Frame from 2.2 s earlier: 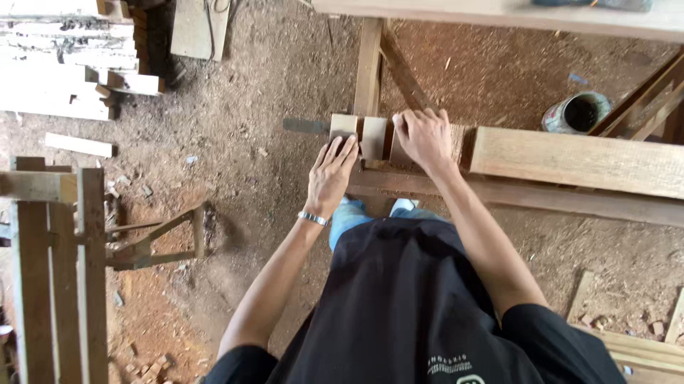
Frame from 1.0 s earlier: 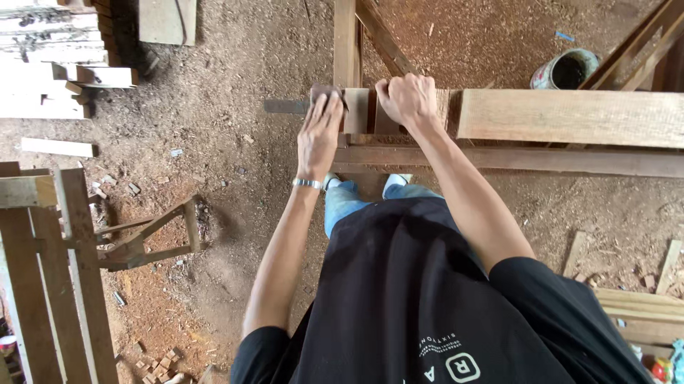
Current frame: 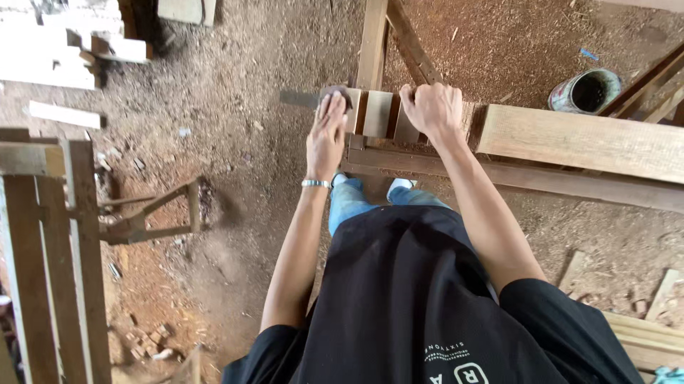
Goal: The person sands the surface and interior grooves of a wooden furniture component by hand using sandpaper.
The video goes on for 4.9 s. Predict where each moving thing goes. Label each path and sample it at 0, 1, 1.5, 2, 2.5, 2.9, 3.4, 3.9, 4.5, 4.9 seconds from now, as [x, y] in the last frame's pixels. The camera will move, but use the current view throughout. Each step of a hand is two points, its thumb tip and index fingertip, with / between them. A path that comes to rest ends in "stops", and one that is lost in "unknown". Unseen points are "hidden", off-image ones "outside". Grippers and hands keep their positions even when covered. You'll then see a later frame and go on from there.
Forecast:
folded brown sandpaper: [335, 97] [310, 145] [319, 130] [328, 121] [339, 111] [327, 123] [332, 116] [340, 107] [348, 118] [349, 97]
left hand: [342, 124]/[344, 104] [316, 156]/[313, 142] [318, 141]/[317, 131] [338, 136]/[335, 120] [349, 131]/[349, 113] [334, 140]/[338, 123] [333, 138]/[342, 121] [340, 130]/[350, 116] [344, 132]/[359, 120] [348, 120]/[361, 105]
right hand: [404, 88]/[421, 116] [402, 95]/[421, 123] [403, 93]/[421, 120] [398, 88]/[415, 116] [480, 244]/[479, 238] [462, 251]/[461, 247] [415, 230]/[416, 229] [381, 102]/[393, 85] [385, 100]/[392, 83] [381, 102]/[387, 85]

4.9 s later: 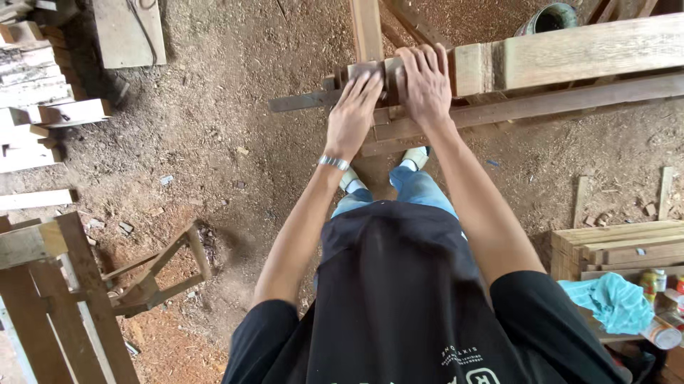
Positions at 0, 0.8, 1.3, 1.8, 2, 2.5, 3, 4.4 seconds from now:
folded brown sandpaper: [364, 74] [400, 182] [422, 196] [513, 162] [530, 124] [493, 89] [500, 92] [504, 88]
left hand: [368, 97]/[380, 78] [396, 176]/[404, 154] outside [643, 264]/[630, 256] [502, 149]/[497, 120] [437, 133]/[430, 70] [432, 133]/[432, 75] [467, 77]/[463, 77]
right hand: [400, 68]/[402, 49] [407, 189]/[413, 179] [428, 203]/[441, 201] [515, 173]/[513, 162] [536, 133]/[536, 119] [471, 124]/[497, 84] [459, 122]/[497, 86] [489, 105]/[501, 79]

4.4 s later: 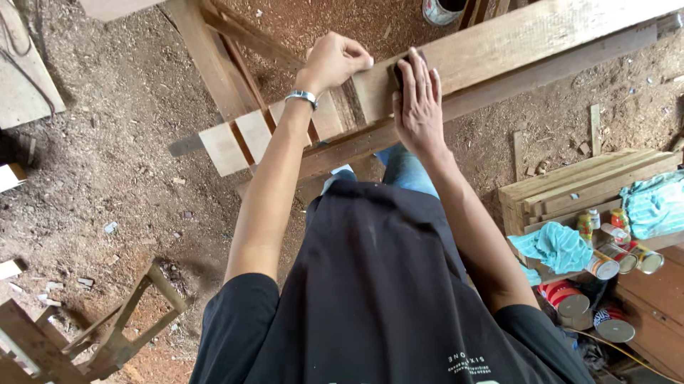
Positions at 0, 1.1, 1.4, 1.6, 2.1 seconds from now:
folded brown sandpaper: [410, 69] [402, 77] stops
left hand: [370, 60]/[368, 59] [367, 68]/[368, 60] [366, 65]/[367, 69] [371, 69]/[368, 75] [343, 50]/[329, 68]
right hand: [399, 91]/[405, 60] [387, 110]/[397, 73] stops

